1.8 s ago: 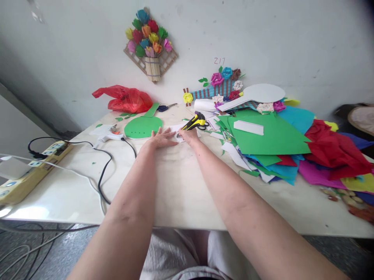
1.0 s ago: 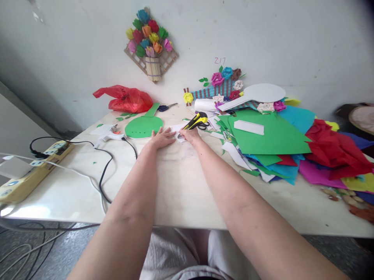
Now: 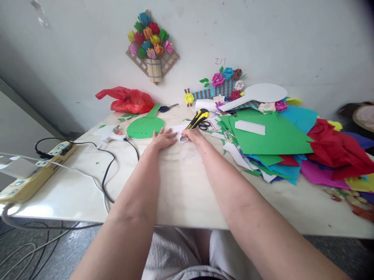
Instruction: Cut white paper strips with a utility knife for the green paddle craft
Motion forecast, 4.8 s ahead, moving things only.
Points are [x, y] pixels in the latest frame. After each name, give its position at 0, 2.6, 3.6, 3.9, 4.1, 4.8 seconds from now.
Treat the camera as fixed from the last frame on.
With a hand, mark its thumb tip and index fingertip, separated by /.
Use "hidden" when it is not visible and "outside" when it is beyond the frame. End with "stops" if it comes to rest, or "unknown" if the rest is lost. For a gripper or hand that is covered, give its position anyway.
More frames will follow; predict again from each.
yellow and black utility knife: [196, 120] [202, 118] [206, 119] [207, 120] [208, 120] [211, 119]
thin white paper strip: hidden [169, 134] [167, 134] [165, 133] [162, 128] hidden

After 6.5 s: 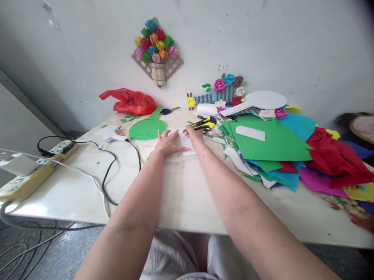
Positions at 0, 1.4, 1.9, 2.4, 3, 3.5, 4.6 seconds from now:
yellow and black utility knife: [202, 124] [194, 125] stops
right hand: [186, 127]/[187, 128] [182, 129]/[184, 134] stops

